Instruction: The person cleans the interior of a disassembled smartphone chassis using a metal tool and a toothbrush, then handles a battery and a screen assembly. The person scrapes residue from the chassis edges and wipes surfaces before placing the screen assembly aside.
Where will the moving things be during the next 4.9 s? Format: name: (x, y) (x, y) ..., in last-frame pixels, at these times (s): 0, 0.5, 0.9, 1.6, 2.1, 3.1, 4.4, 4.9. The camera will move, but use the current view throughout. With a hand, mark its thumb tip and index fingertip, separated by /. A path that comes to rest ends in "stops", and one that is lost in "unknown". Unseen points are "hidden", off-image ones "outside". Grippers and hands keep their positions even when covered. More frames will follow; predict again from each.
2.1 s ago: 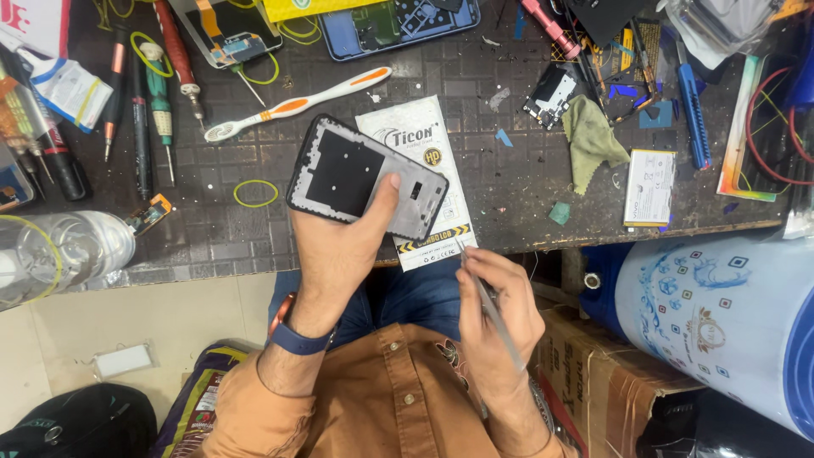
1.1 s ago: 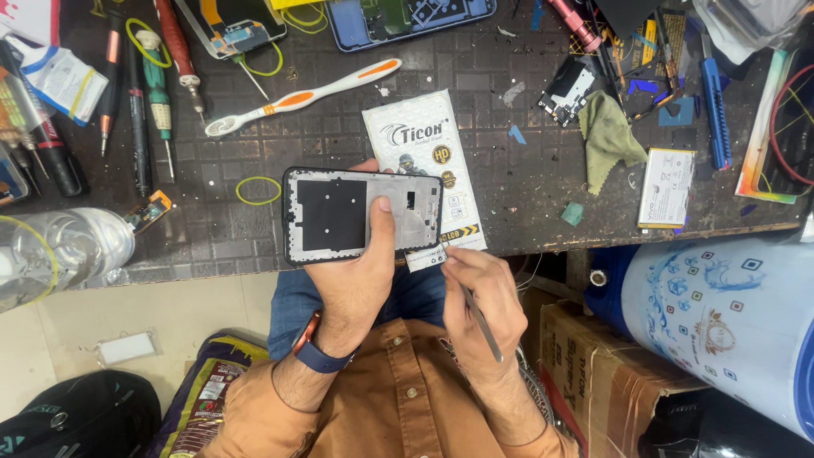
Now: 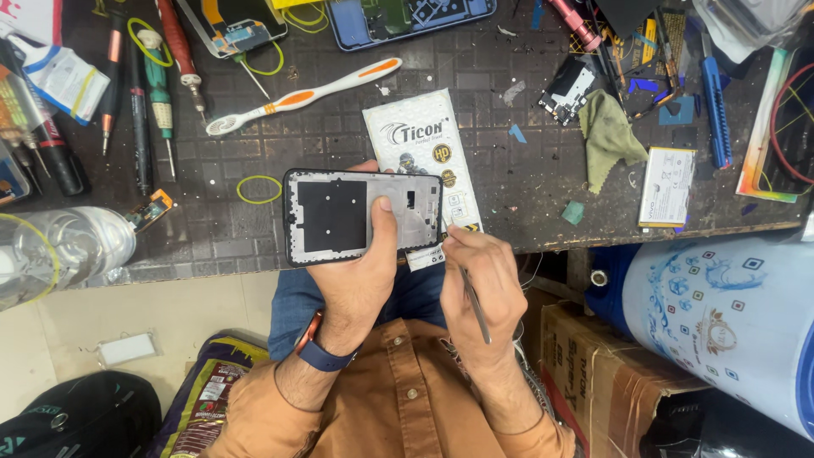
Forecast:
smartphone chassis frame: (364, 216) (363, 212) (360, 200) (358, 191) (357, 188) (354, 293) (415, 221) (404, 166)
metal tweezers: (471, 293) (470, 286) (483, 244) (482, 236) (499, 226) (516, 245) (549, 143) (499, 232)
left hand: (382, 200)/(368, 174) (382, 199)/(368, 173) (380, 190)/(368, 165) (375, 182)/(365, 155) (375, 183)/(367, 155) (389, 270)/(352, 232) (426, 221)/(415, 198) (410, 155)/(392, 139)
right hand: (451, 253)/(450, 248) (451, 240)/(451, 236) (457, 207)/(459, 207) (454, 195)/(455, 203) (463, 195)/(471, 199) (458, 268)/(472, 260) (540, 180)/(516, 166) (481, 228)/(485, 219)

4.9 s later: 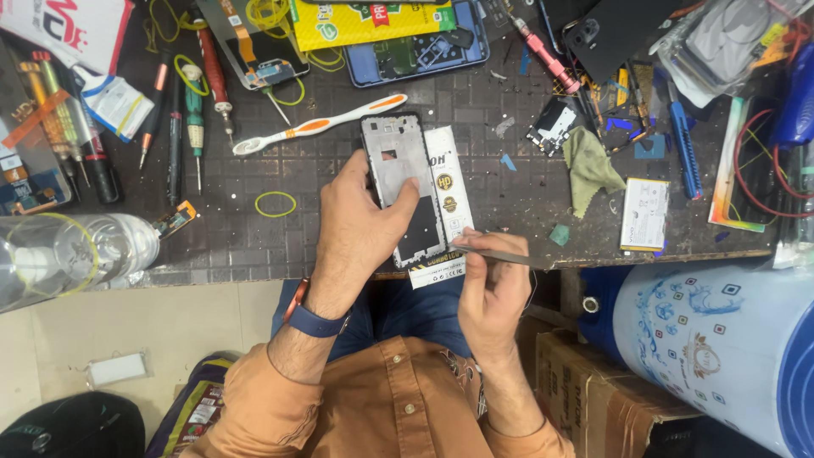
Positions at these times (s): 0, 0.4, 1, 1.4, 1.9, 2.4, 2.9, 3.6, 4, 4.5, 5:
smartphone chassis frame: (404, 191) (390, 200) stops
metal tweezers: (490, 253) (573, 281) (574, 236) (470, 312) (471, 313) (455, 314) (463, 293) (460, 274) (459, 274) (458, 257) (451, 256)
white Ticon screen protector packet: (435, 205) (447, 207) (513, 179) stops
left hand: (410, 181)/(394, 166) (396, 193)/(378, 169) (396, 190)/(381, 169) stops
right hand: (474, 249)/(478, 241) (532, 267)/(533, 257) (545, 230)/(542, 222) (446, 287)/(458, 284) (446, 285)/(457, 284) (439, 278)/(445, 278) (443, 267)/(449, 268) (443, 249)/(447, 249) (443, 250)/(447, 247) (442, 237)/(447, 234) (437, 230)/(441, 229)

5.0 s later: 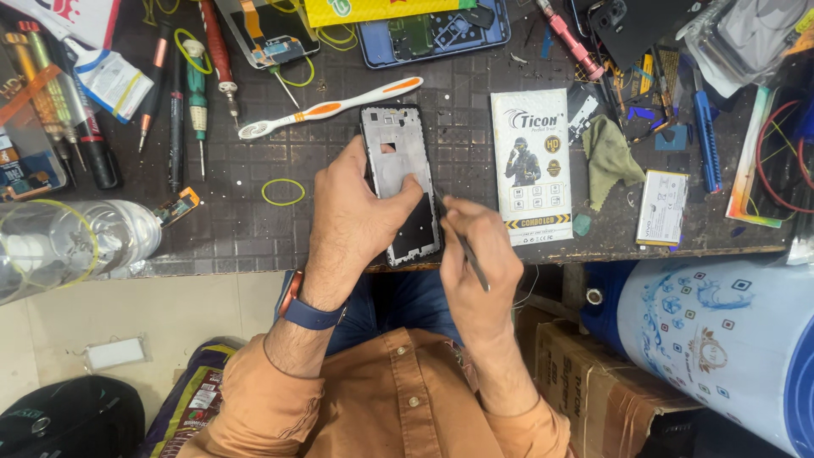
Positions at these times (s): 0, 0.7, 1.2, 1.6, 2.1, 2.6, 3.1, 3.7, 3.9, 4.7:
metal tweezers: (466, 248) (475, 228) (474, 191) (471, 176) (480, 172) (478, 149) (477, 131) (474, 126) (468, 130) (467, 101)
right hand: (451, 220)/(456, 219) (458, 213)/(463, 209) (455, 191)/(459, 187) (455, 179)/(455, 174) (459, 172)/(460, 169) (455, 151)/(458, 147) (454, 135)/(456, 130) (455, 138)/(452, 131) (455, 151)/(449, 140) (449, 104)/(447, 99)

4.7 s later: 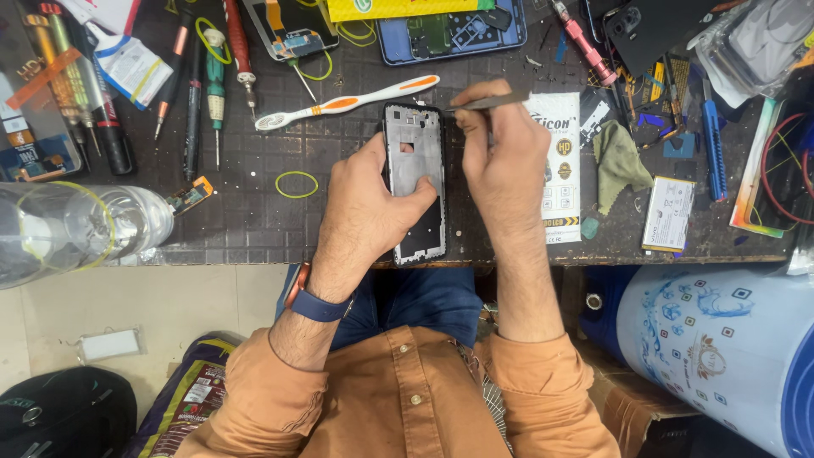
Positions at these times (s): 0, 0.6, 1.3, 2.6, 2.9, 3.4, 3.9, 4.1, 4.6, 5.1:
smartphone chassis frame: (416, 183) (414, 182) (422, 254) (421, 260) stops
metal tweezers: (485, 103) (485, 110) (502, 216) (501, 240) (504, 242) (502, 240) (490, 238) (471, 226) (468, 216) (480, 220)
left hand: (427, 178)/(411, 151) (424, 180)/(409, 154) (432, 246)/(421, 229) (435, 232)/(423, 229) (434, 231)/(423, 232) (435, 231)/(417, 241) (435, 233)/(422, 241) stops
right hand: (466, 106)/(465, 101) (463, 109)/(463, 106) (480, 204)/(481, 196) (480, 212)/(480, 208) (482, 216)/(484, 214) (479, 211)/(480, 211) (463, 209)/(464, 208) (446, 206)/(445, 199) (441, 197)/(444, 195) (443, 201)/(450, 202)

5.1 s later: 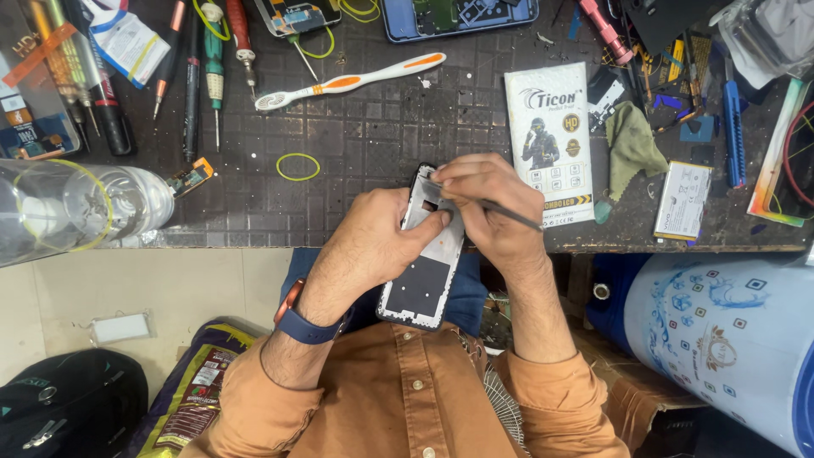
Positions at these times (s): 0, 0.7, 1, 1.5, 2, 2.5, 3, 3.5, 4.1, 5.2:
smartphone chassis frame: (424, 247) (426, 190) (418, 182) (386, 183) stops
metal tweezers: (486, 205) (595, 277) (543, 295) (525, 226) (527, 215) (521, 210) (521, 215) (520, 207) (521, 216) (526, 195)
left hand: (443, 216)/(428, 228) (432, 178)/(426, 166) (409, 185)/(393, 180) (393, 184)/(365, 170) (398, 192)/(363, 138) (400, 196)/(373, 148) (399, 196)/(351, 136) (399, 197)/(368, 145) stops
right hand: (449, 185)/(456, 186) (541, 255)/(565, 258) (493, 277)/(512, 277) (500, 225)/(506, 214) (487, 213)/(493, 202) (484, 211)/(490, 206) (484, 209)/(488, 203) (482, 207)/(489, 202) (483, 205)/(487, 202) (483, 201)/(485, 196)

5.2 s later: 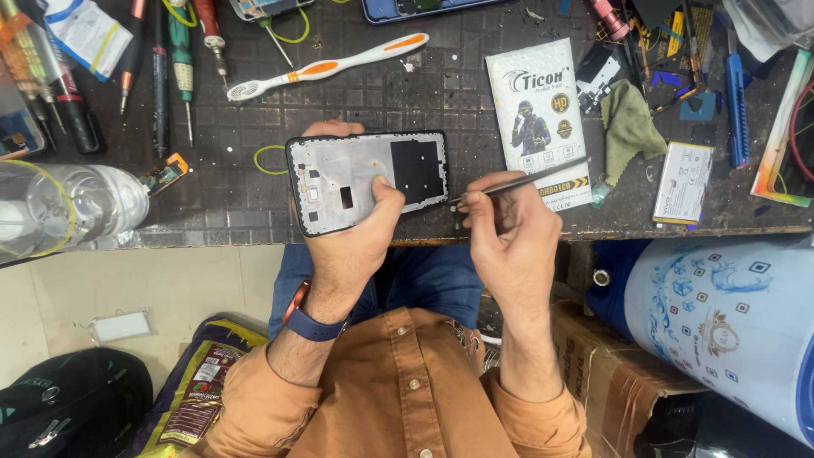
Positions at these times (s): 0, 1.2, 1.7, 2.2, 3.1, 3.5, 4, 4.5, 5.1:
smartphone chassis frame: (370, 179) (376, 183) (377, 182) (376, 181) (380, 172) (398, 186) (395, 183) stops
metal tweezers: (518, 182) (521, 168) (513, 162) (515, 162) (520, 167) (532, 206) (538, 227) (533, 230) (531, 223)
left hand: (385, 187)/(349, 137) (385, 191)/(360, 138) (385, 189)/(362, 137) (386, 186)/(363, 136) (389, 174)/(368, 122) (411, 192)/(362, 125) (406, 180)/(330, 132) (410, 169)/(334, 117) (409, 169)/(332, 125)
right hand: (474, 190)/(475, 184) (481, 168)/(486, 163) (474, 157)/(476, 154) (476, 155)/(478, 153) (483, 161)/(486, 158) (501, 200)/(508, 195) (501, 207)/(505, 203) (497, 204)/(501, 200) (492, 196)/(496, 194)

